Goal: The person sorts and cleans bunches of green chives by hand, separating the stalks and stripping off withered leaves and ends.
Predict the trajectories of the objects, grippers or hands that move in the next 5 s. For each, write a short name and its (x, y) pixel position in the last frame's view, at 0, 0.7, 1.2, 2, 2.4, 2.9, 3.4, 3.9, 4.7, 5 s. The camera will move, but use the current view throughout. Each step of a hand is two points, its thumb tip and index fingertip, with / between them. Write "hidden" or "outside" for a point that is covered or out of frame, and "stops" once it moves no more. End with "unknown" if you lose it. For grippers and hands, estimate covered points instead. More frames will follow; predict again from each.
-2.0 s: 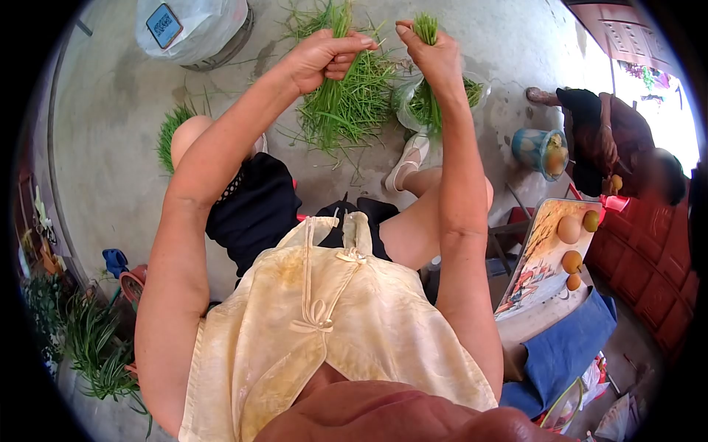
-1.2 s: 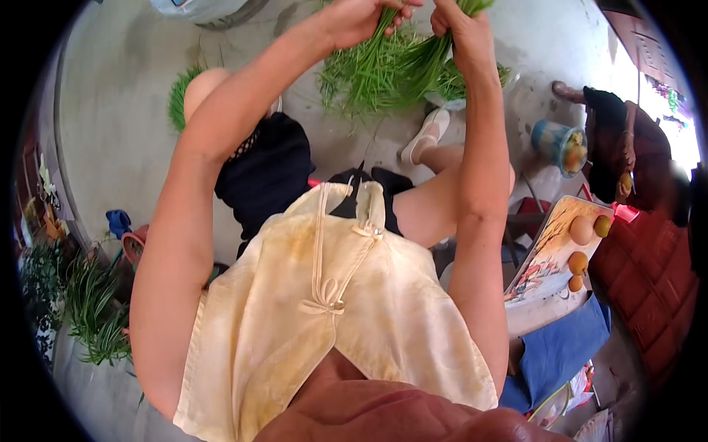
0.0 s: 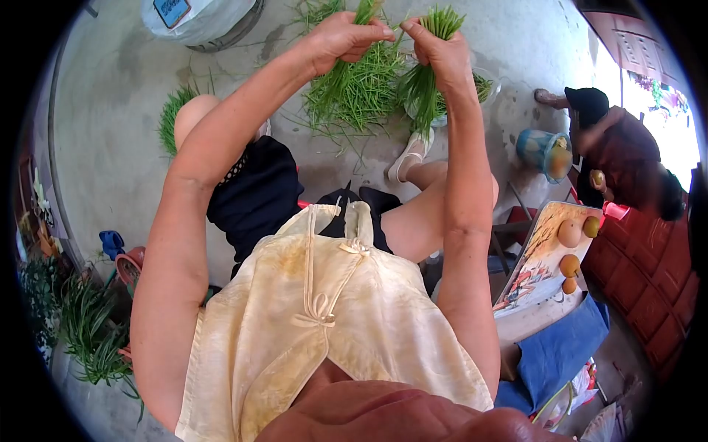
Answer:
thick bunch of green chives: (427, 69) (423, 70) (426, 67) (469, 66) (447, 62) (436, 62) (456, 64) (456, 67) (488, 76) (435, 65)
thin bunch of green chives: (347, 53) (350, 54) (354, 55) (334, 64) (357, 52) (352, 59) (360, 43) (359, 42) (317, 36) (357, 41)
left hand: (390, 32)/(391, 39) (391, 32)/(395, 41) (383, 27)/(392, 39) (374, 33)/(376, 41) (378, 28)/(396, 22) (382, 47)/(393, 46) (377, 43)/(384, 49) (382, 27)/(392, 38) (344, 8)/(342, 12) (392, 32)/(393, 33)
right hand: (411, 21)/(411, 25) (403, 25)/(401, 26) (420, 17)/(419, 22) (497, 18)/(486, 15) (473, 13)/(467, 17) (434, 12)/(431, 12) (466, 10)/(470, 16) (469, 14)/(464, 13) (496, 24)/(498, 28) (425, 12)/(427, 14)

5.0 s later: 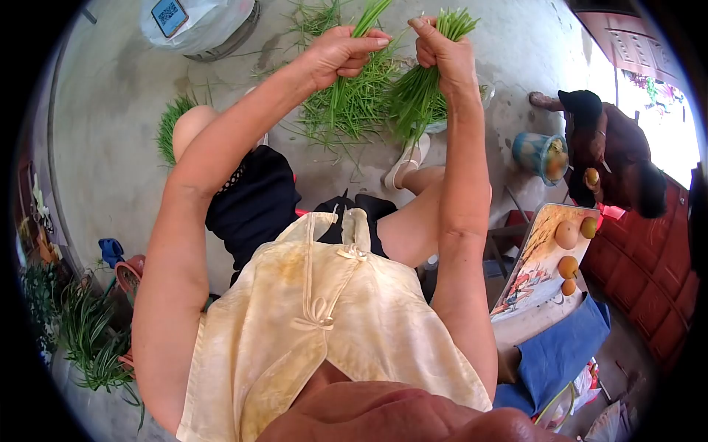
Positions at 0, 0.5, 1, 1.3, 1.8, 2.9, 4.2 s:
thick bunch of green chives: (427, 73) (424, 75) (408, 74) (407, 75) (448, 64) (420, 69) (442, 65)
thin bunch of green chives: (351, 51) (345, 51) (345, 53) (345, 51) (341, 53) (343, 47) (375, 40)
left hand: (385, 41)/(386, 42) (379, 36)/(371, 41) (377, 37)/(368, 43) (380, 37)/(380, 42) (374, 38)/(374, 47) (378, 37)/(376, 46) (385, 39)/(386, 55)
right hand: (416, 21)/(419, 22) (403, 29)/(406, 34) (395, 29)/(394, 33) (392, 32)/(392, 37) (429, 26)/(432, 30) (425, 26)/(422, 31) (447, 15)/(445, 18)

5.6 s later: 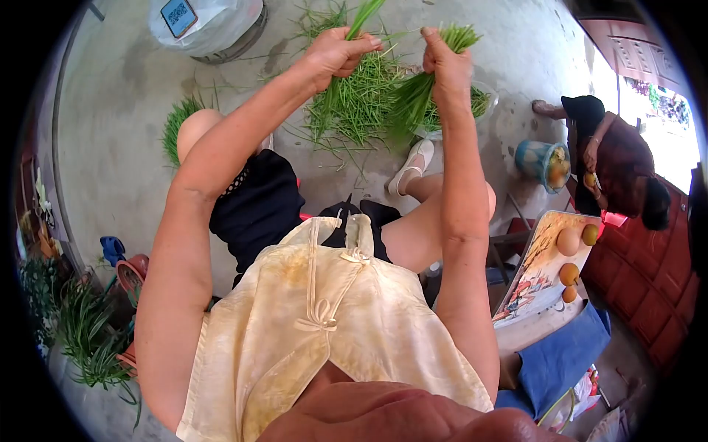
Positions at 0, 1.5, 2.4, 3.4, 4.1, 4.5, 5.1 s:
thick bunch of green chives: (425, 80) (497, 79) (425, 77) (434, 80) (418, 77) (425, 83) (426, 84)
thin bunch of green chives: (344, 53) (310, 59) (360, 51) (368, 49) (372, 36) (376, 31) (366, 29)
left hand: (378, 41)/(378, 49) (329, 30)/(333, 46) (395, 40)/(393, 44) (397, 51)/(389, 53) (399, 50)/(396, 47) (400, 48)/(396, 47) (391, 40)/(385, 41)
right hand: (429, 30)/(433, 42) (511, 38)/(512, 42) (412, 38)/(412, 36) (422, 36)/(421, 37) (417, 37)/(419, 41) (415, 40)/(417, 42) (406, 44)/(408, 45)

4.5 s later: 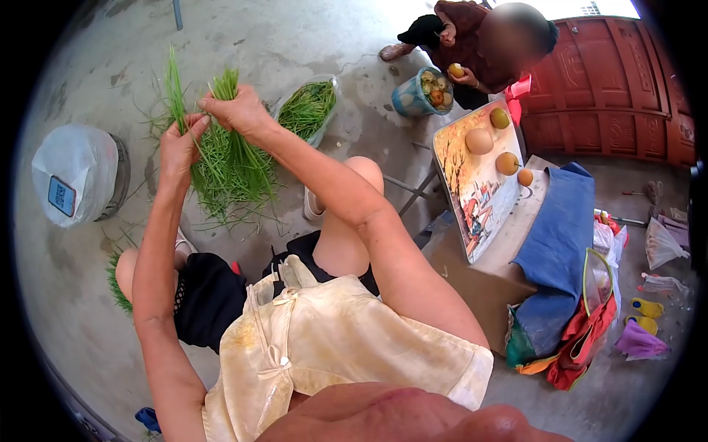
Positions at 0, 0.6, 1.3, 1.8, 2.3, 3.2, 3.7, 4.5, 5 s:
thick bunch of green chives: (234, 130) (238, 128) (251, 112) (247, 117) (240, 105) (282, 77) (266, 99) (240, 120) (245, 121)
thin bunch of green chives: (180, 119) (172, 125) (171, 126) (172, 132) (189, 120) (227, 84) (215, 92) (196, 106) (168, 90)
left hand: (204, 118)/(202, 118) (193, 118)/(192, 121) (192, 123)/(192, 127) (189, 122)/(192, 128) (201, 126)/(201, 127) (197, 132)/(205, 142) (170, 117)/(184, 124) (187, 114)/(192, 102) (148, 107)/(172, 83)
right hand: (204, 106)/(209, 105) (202, 113)/(206, 112) (213, 92)/(218, 90) (210, 100)/(213, 98) (227, 66)/(225, 70) (276, 32)/(278, 33) (234, 66)/(241, 69) (215, 82)/(219, 83) (222, 78)/(221, 84)

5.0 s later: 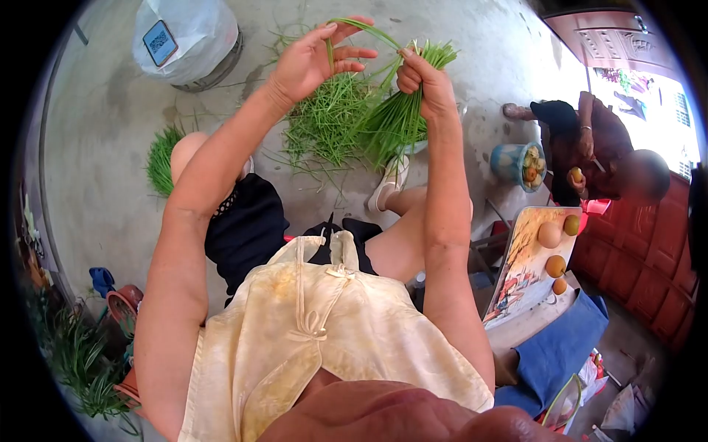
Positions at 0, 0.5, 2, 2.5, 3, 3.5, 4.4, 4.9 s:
thick bunch of green chives: (405, 102) (409, 98) (393, 101) (392, 101) (395, 99) (394, 98) (400, 99) (389, 99)
thin bunch of green chives: (356, 24) (384, 65) (342, 69) (341, 65) (339, 64) (357, 69) (334, 66) (334, 67)
left hand: (333, 24)/(365, 22) (349, 37)/(380, 61) (368, 64)/(367, 70) (365, 68)/(361, 73) (365, 68)/(360, 71) (367, 64)/(381, 86) (357, 59)/(367, 70) (368, 72)/(362, 73)
right hand: (408, 51)/(404, 56) (406, 54)/(409, 62) (390, 57)/(379, 56) (381, 60)/(377, 60) (385, 58)/(383, 64) (383, 57)/(383, 64) (390, 55)/(388, 62) (373, 61)/(377, 69)

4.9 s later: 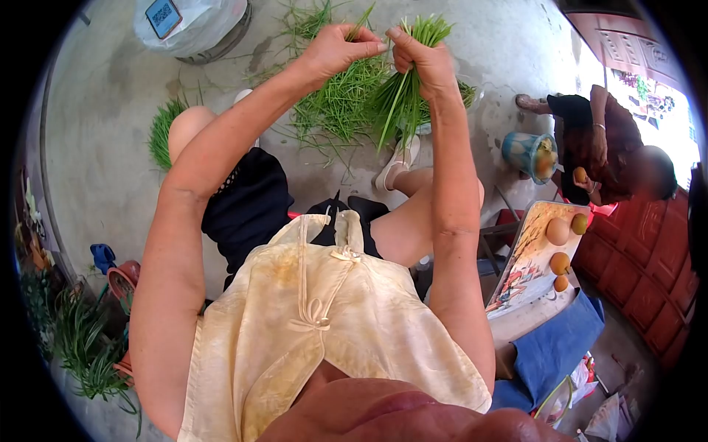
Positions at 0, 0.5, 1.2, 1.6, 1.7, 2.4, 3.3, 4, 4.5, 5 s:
thick bunch of green chives: (407, 75) (415, 76) (404, 77) (412, 74) (403, 74) (406, 74) (437, 71) (454, 50) (374, 74) (328, 35)
thin bunch of green chives: (350, 38) (345, 36) (352, 64) (345, 47) (343, 46) (358, 51) hidden hidden hidden hidden
left hand: (386, 45)/(379, 46) (377, 39)/(374, 47) (376, 39)/(385, 49) (371, 40)/(378, 47) (373, 40)/(378, 47) (383, 50)/(390, 67) (379, 65)/(374, 66) (370, 22)/outside (386, 47)/(410, 88) (331, 15)/(349, 32)
right hand: (392, 34)/(396, 43) (395, 32)/(396, 35) (394, 33)/(394, 43) (390, 36)/(389, 37) (387, 34)/(384, 35) (400, 32)/(403, 39) (484, 28)/(483, 41) (520, 52)/(514, 49) (333, 99)/(336, 96) (342, 97)/(353, 71)

